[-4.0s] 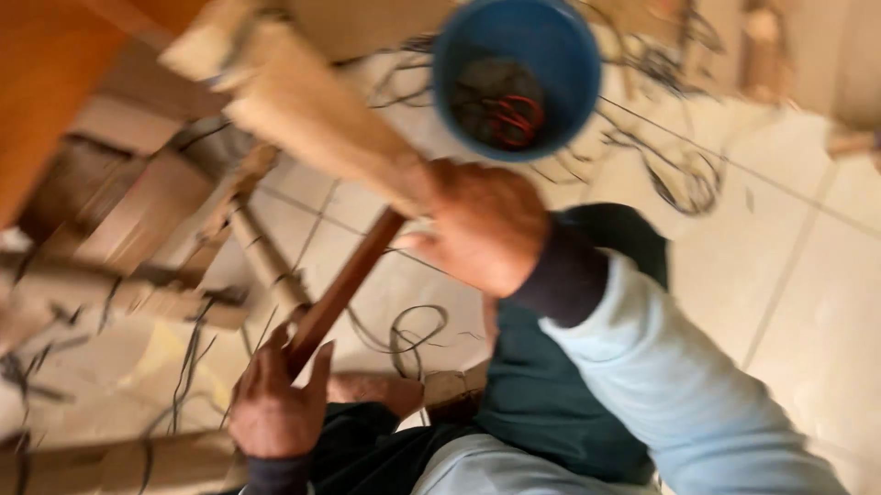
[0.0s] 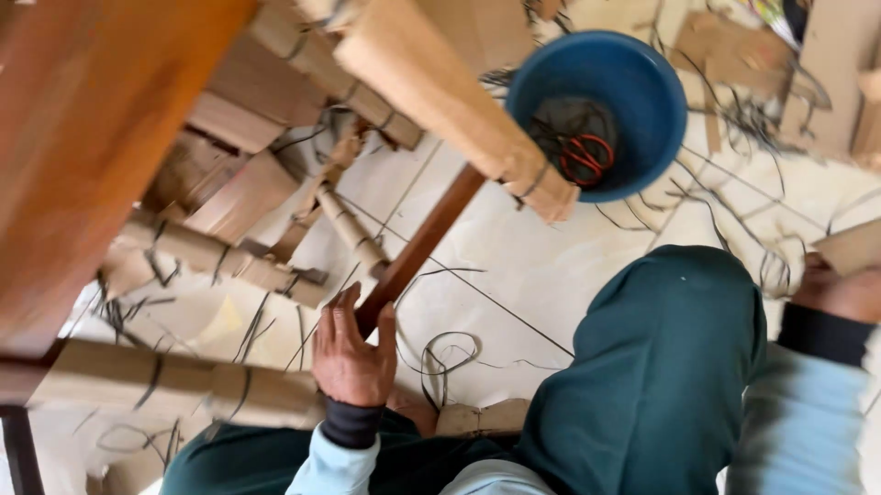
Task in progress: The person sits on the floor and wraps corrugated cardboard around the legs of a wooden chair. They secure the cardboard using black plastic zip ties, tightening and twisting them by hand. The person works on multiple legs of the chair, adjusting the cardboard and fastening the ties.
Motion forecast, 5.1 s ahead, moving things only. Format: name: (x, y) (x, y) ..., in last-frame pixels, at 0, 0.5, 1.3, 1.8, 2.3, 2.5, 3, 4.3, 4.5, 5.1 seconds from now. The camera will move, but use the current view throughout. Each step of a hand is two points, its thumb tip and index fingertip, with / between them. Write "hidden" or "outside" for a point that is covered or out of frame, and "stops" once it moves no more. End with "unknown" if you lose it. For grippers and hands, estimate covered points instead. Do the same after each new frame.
long folded cardboard strip: (854, 247) (433, 292) (406, 272) (401, 257) (401, 263) (399, 269) (399, 266) (386, 295) (388, 299) (380, 308)
left hand: (386, 308)/(355, 289) (221, 428)/(170, 433) (368, 318)/(356, 296) (398, 303)/(369, 273) (400, 293)/(377, 248) (440, 248)/(413, 208) (442, 239)/(417, 212) (447, 259)/(420, 238) (449, 257)/(427, 235) (433, 248)/(425, 254)
right hand: (843, 246)/(841, 267) (383, 395)/(381, 377) (357, 340)/(357, 328) (396, 265)/(398, 269) (425, 214)/(414, 192) (424, 212)/(413, 197) (428, 202)/(410, 198) (449, 236)/(432, 217) (451, 238)/(435, 213) (606, 67)/(596, 63)

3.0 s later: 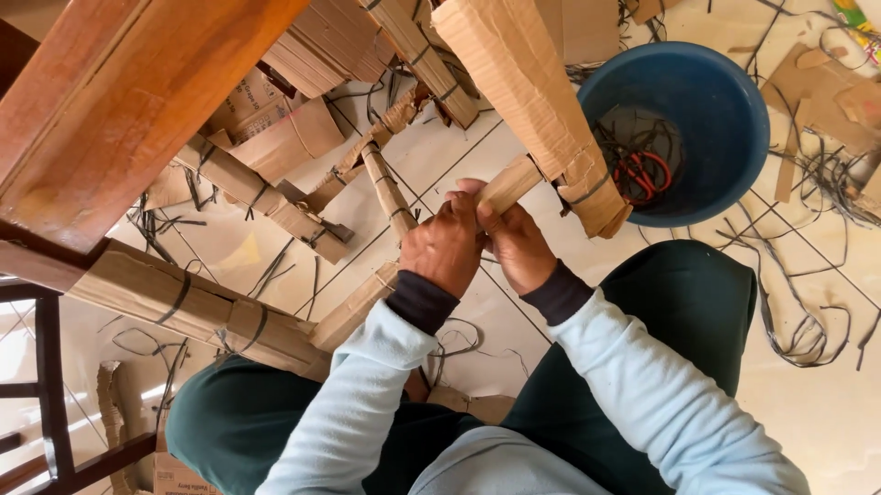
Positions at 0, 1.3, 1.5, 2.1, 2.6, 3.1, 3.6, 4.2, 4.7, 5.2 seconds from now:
long folded cardboard strip: (429, 252) (411, 278) (413, 282) (402, 288) (400, 300) (409, 286) (406, 285) (406, 285) (421, 278) (421, 278)
black plastic tie: hidden hidden hidden hidden hidden (729, 7) (477, 197) (509, 217) (470, 248) (461, 235)
left hand: (478, 234)/(460, 201) (479, 256)/(458, 230) (481, 253)/(465, 227) (467, 242)/(458, 246) (484, 246)/(462, 248) (489, 236)/(468, 240) (486, 239)/(464, 214) (477, 227)/(484, 179) (447, 194)/(462, 185) (378, 184)/(421, 187)
right hand: (475, 197)/(456, 187) (488, 236)/(476, 213) (490, 237)/(480, 210) (693, 88)/(683, 81) (605, 110)/(606, 112) outside (529, 225)/(527, 227) (522, 251)/(518, 257) (492, 276)/(484, 293) (498, 250)/(499, 277)

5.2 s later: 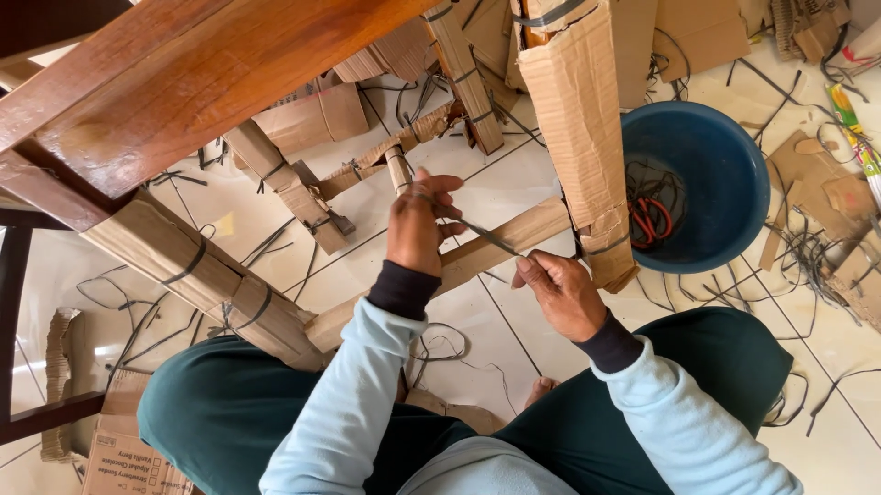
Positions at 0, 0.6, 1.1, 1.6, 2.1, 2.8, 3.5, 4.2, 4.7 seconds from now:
black plastic tie: (490, 237) (505, 240) (516, 253) (503, 277) (496, 310) (525, 280) (499, 278) (526, 249) (507, 259)
left hand: (421, 171)/(460, 183) (412, 222)/(391, 174) (516, 237)/(504, 222) (518, 262)/(500, 232) (503, 265)/(496, 239) (507, 264)/(501, 240) (515, 258)/(508, 237) (509, 238)/(514, 214) (507, 230)/(507, 222)
right hand: (523, 257)/(517, 284) (518, 258)/(511, 283) (513, 262)/(510, 289) (503, 270)/(501, 294) (475, 295)/(467, 287) (514, 268)/(506, 269) (492, 260)/(496, 282) (546, 264)/(527, 288) (500, 287)/(495, 309)

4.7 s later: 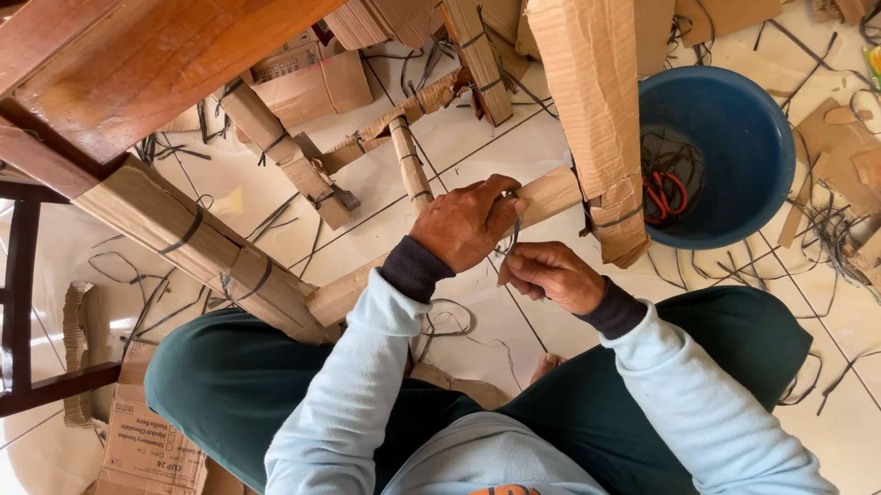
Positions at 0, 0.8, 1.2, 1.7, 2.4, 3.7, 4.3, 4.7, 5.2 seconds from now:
black plastic tie: (515, 231) (512, 241) (517, 211) (519, 209) (518, 207) (514, 221) (522, 224) (525, 208) (515, 210)
left hand: (515, 200)/(515, 192) (521, 209)/(516, 195) (520, 229)/(513, 198) (521, 228)/(511, 207) (523, 228)/(510, 208) (516, 230)/(513, 204) (520, 232)/(524, 184) (515, 199)/(525, 190) (508, 199)/(514, 204)
right hand: (508, 261)/(501, 284) (504, 265)/(504, 290) (503, 269)/(508, 279) (532, 240)/(560, 190) (513, 220)/(539, 160) (534, 251)/(534, 268) (560, 226)/(548, 234) (555, 213)/(537, 202) (516, 256)/(517, 243)

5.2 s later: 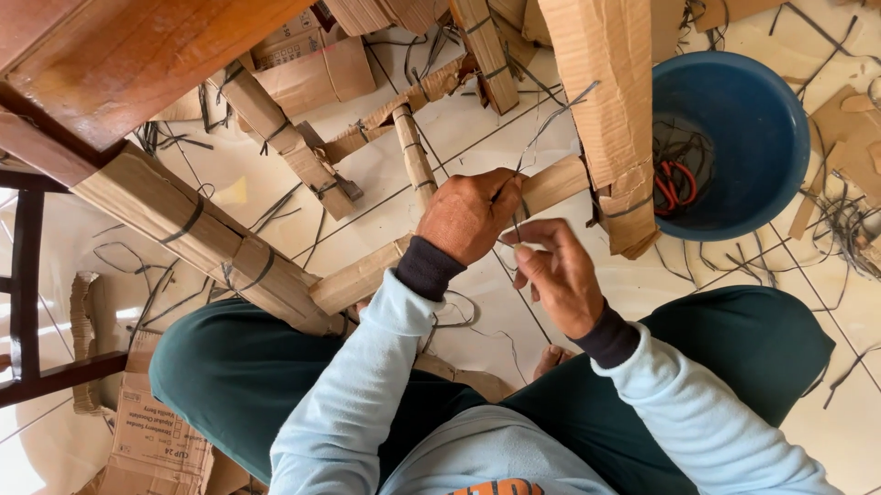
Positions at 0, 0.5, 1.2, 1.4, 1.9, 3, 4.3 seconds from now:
left hand: (514, 188)/(520, 194) (501, 177)/(495, 197) (506, 180)/(501, 197) (513, 176)/(506, 193) (513, 181)/(503, 198) (510, 190)/(524, 175) (528, 205)/(532, 200)
right hand: (521, 247)/(523, 234) (548, 240)/(529, 252) (506, 201)/(499, 146) (516, 207)/(495, 188) (515, 205)/(523, 150) (538, 237)/(535, 265) (563, 204)/(547, 200)

